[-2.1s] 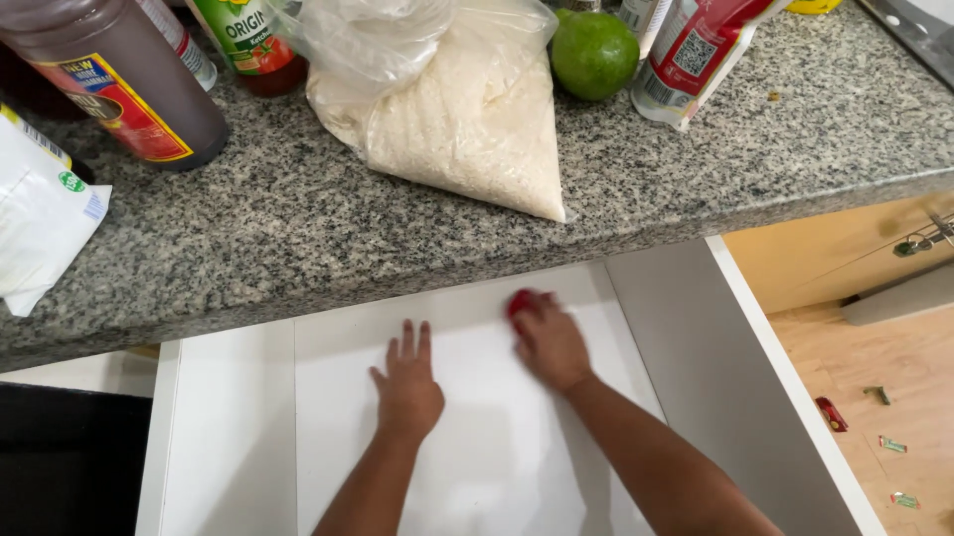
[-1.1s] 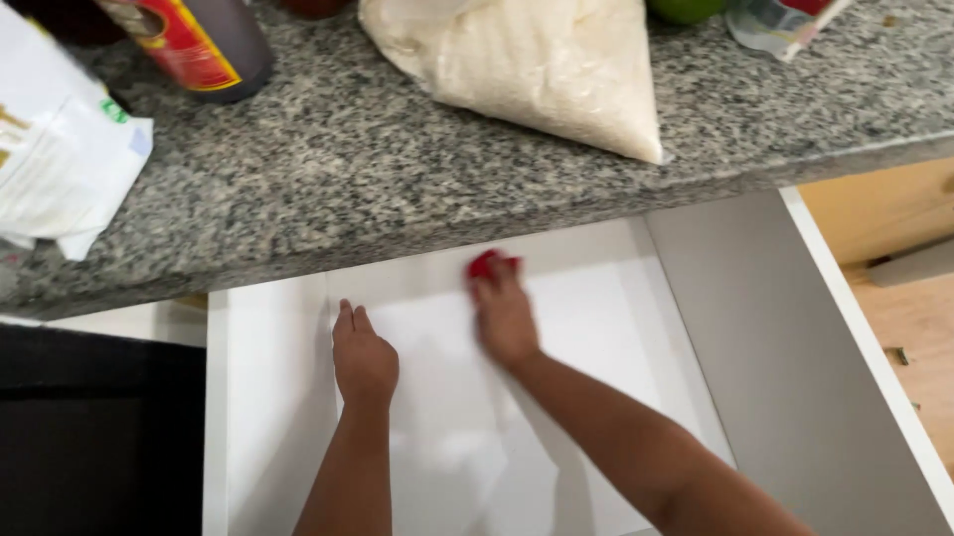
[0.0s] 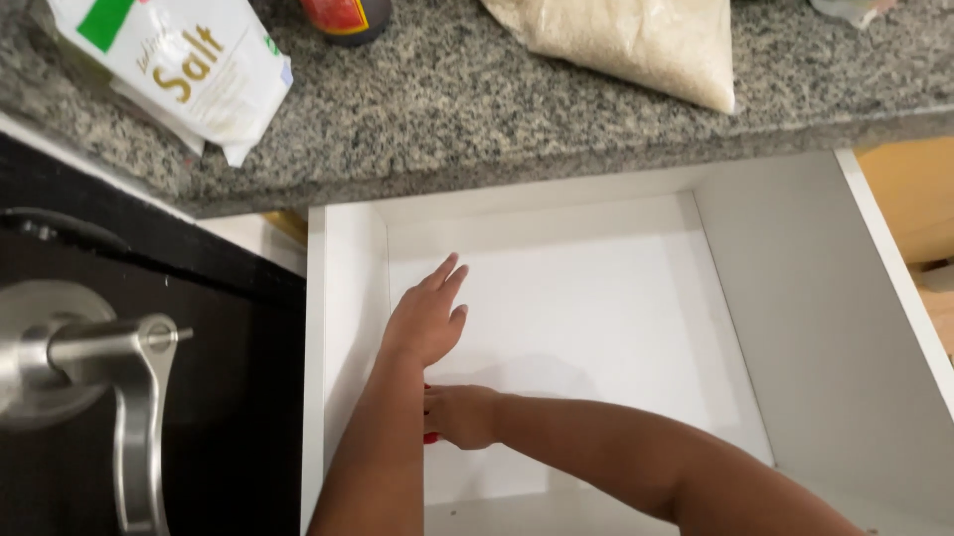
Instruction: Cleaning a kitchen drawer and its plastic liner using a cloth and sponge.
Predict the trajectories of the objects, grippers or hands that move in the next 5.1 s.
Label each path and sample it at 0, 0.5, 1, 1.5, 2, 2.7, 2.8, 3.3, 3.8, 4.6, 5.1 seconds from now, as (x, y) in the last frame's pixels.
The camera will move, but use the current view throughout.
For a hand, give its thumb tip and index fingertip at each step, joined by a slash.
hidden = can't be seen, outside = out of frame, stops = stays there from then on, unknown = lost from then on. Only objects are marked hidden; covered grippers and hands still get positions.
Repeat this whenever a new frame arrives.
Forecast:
red cloth: (431, 426) (422, 442) (439, 501) (450, 434) (461, 374) (471, 417) (501, 439) (576, 326) (657, 270) (680, 263) (709, 289)
left hand: (458, 309)/(461, 269) (447, 345)/(450, 282) (443, 340)/(444, 278) (436, 335)/(439, 283) (428, 335)/(444, 281) (476, 339)/(473, 278) (487, 347)/(483, 284) (513, 355)/(505, 288) (511, 351)/(506, 283) (536, 373)/(550, 290) (535, 377)/(548, 291)
right hand: (435, 436)/(408, 437) (451, 460)/(408, 468) (473, 508)/(437, 528) (418, 424)/(402, 413) (480, 401)/(446, 401) (506, 430)/(462, 435) (536, 446)/(499, 463) (600, 361)/(567, 330) (653, 299)/(651, 256) (679, 306)/(655, 267) (703, 327)/(717, 281)

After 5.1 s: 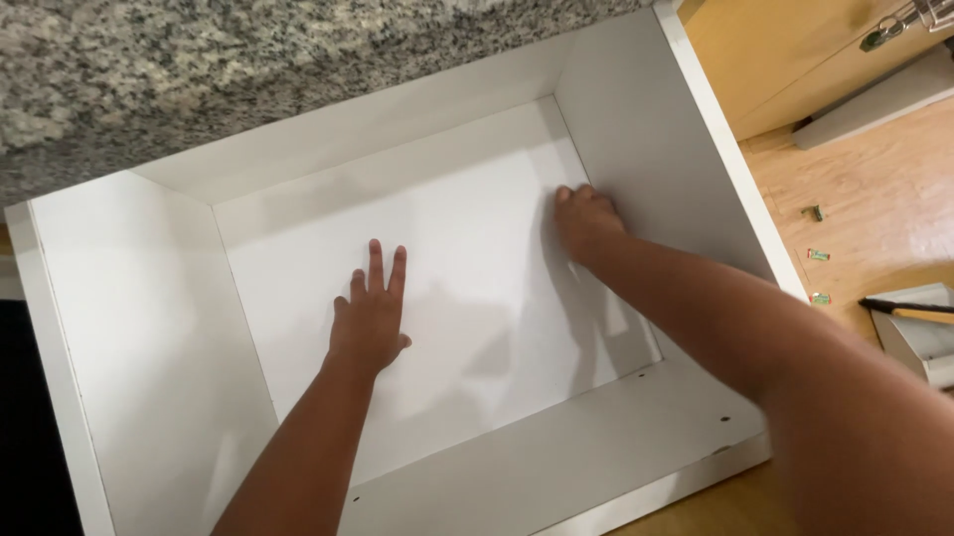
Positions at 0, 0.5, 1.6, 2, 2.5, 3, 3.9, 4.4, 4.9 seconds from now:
red cloth: (573, 211) (605, 231) (452, 245) (540, 261) (818, 279) outside outside outside outside
left hand: (403, 347)/(397, 250) (397, 350)/(401, 243) (393, 308)/(340, 235) (494, 312)/(460, 254) (642, 278)/(593, 174) (953, 224)/(868, 34) outside outside outside
right hand: (575, 251)/(584, 200) (557, 239)/(567, 209) (456, 237)/(431, 217) (582, 233)/(508, 218) outside/(833, 232) outside outside outside outside

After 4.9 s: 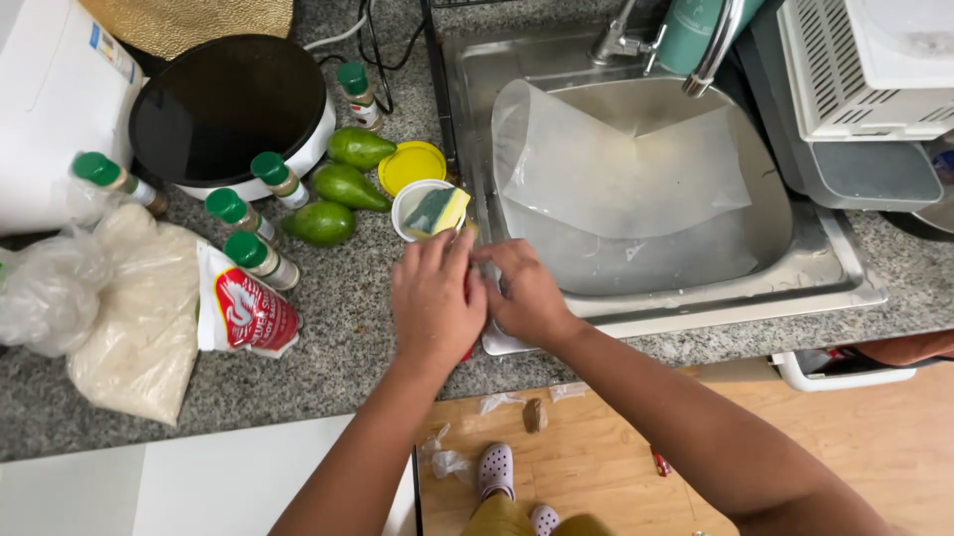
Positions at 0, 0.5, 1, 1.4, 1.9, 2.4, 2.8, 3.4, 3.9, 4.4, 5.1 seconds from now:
red cloth: (468, 348) (448, 301) stops
translucent plastic drawer liner: (614, 182) (614, 182) (613, 187) (629, 172) (599, 180) (578, 179) (582, 189) (600, 185) (601, 199) (587, 200) (582, 187)
chrome faucet handle: (653, 49) (653, 49) (663, 52) (670, 53) (678, 55) (653, 52) (666, 48) stops
left hand: (474, 276)/(467, 230) (572, 233)/(572, 174) (597, 252)/(595, 246) (611, 253)/(624, 204) (630, 176)/(625, 121) (621, 174)/(605, 137) (615, 186)/(602, 160) (588, 205)/(594, 192) (562, 293)/(581, 255) (591, 267)/(593, 237) (550, 267)/(550, 241)
right hand: (485, 285)/(477, 259) (628, 218)/(625, 186) (657, 219)/(655, 185) (658, 185)/(654, 163) (661, 70)/(648, 75) (629, 62)/(617, 68) (625, 103)/(622, 109) (683, 119)/(681, 91) (642, 150)/(637, 142) (603, 184)/(594, 128) (605, 160)/(606, 104)

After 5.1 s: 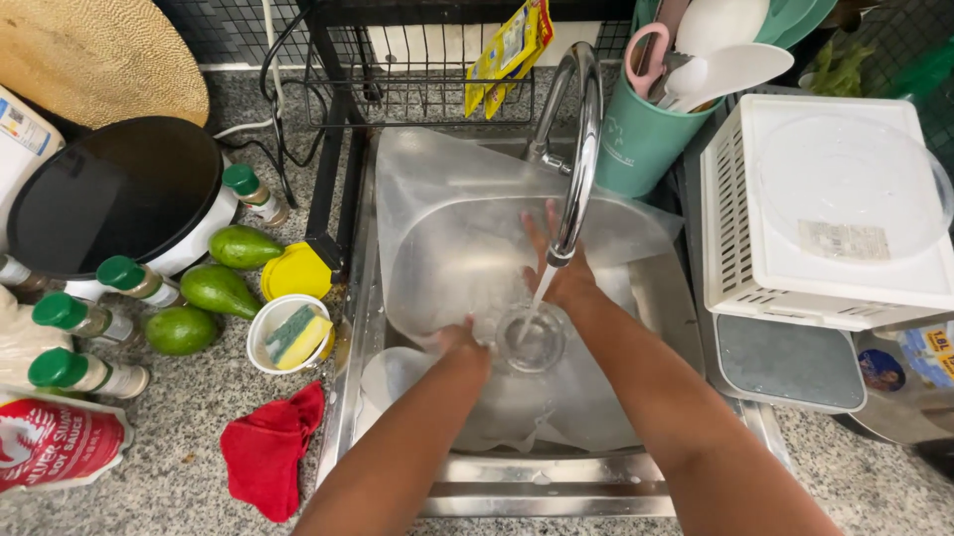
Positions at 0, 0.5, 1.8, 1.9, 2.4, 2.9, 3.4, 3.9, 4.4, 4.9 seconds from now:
translucent plastic drawer liner: (514, 290) (533, 326) (528, 329) (525, 330) (536, 331) (532, 339) (524, 336) (535, 335) (533, 337) (513, 336)
left hand: (474, 375)/(482, 342) (479, 454)/(491, 442) (480, 433)/(500, 363) (471, 435)/(482, 398) (499, 357)/(516, 290) (494, 357)/(512, 287) (493, 340)/(501, 286) (476, 281)/(469, 244) (457, 233)/(454, 204) (402, 233)/(404, 220)
right hand: (527, 273)/(531, 213) (515, 372)/(493, 327) (530, 321)/(524, 259) (530, 343)/(533, 279) (536, 387)/(563, 329) (544, 298)/(546, 279) (539, 307)/(539, 274) (516, 332)/(501, 305) (527, 325)/(521, 283) (524, 314)/(519, 256)

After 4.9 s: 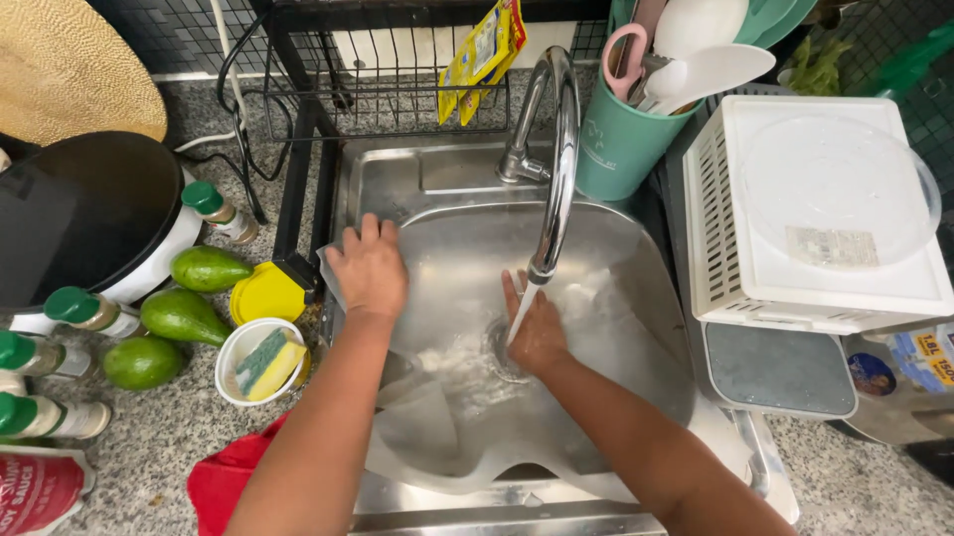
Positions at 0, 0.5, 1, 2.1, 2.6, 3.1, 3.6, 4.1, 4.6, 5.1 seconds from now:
translucent plastic drawer liner: (507, 357) (517, 356) (529, 359) (525, 351) (523, 367) (545, 356) stops
yellow and green sponge: (270, 365) (270, 365) (270, 365) (270, 365) (270, 365) (270, 365) (307, 352) (337, 304) (421, 287) (491, 275)
left hand: (387, 251)/(389, 236) (478, 360)/(479, 297) (484, 406)/(511, 335) (470, 312)/(460, 272) (450, 339)/(450, 316) (426, 341)/(434, 334) (272, 310)/(280, 305) (240, 305)/(268, 302) (424, 297)/(412, 283) (501, 273)/(492, 258)
right hand: (518, 333)/(512, 271) (521, 351)/(538, 299) (510, 354)/(525, 304) (513, 326)/(515, 286) (524, 353)/(539, 330) (483, 380)/(484, 362) (247, 410)/(266, 344) (304, 331)/(320, 301) (581, 343)/(593, 344) (568, 186)/(586, 188)

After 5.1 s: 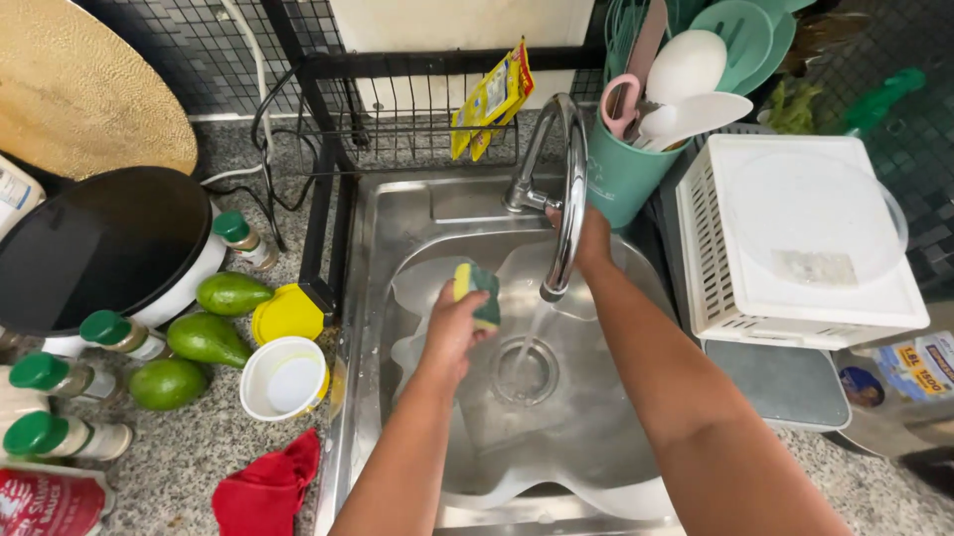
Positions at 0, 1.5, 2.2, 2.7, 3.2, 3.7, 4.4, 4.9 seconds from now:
translucent plastic drawer liner: (525, 372) (525, 372) (540, 372) (542, 340) (536, 336) (532, 337) (531, 349) (537, 350)
yellow and green sponge: (475, 295) (492, 310) (573, 320) (543, 326) (513, 332) (523, 381) (561, 300) (489, 380)
chrome faucet handle: (559, 208) (579, 193) stops
left hand: (483, 292)/(475, 278) (513, 318)/(504, 295) (502, 397)/(484, 340) (499, 394)/(484, 316) (494, 394)/(485, 313) (487, 380)/(486, 305) (467, 391)/(475, 328) (452, 403)/(469, 327)
right hand: (548, 211)/(565, 212) (507, 285)/(500, 293) (568, 301)/(555, 320) (500, 381)/(509, 351) (511, 322)/(520, 276) (535, 401)/(516, 359) (566, 324)/(562, 303) (510, 394)/(488, 386)

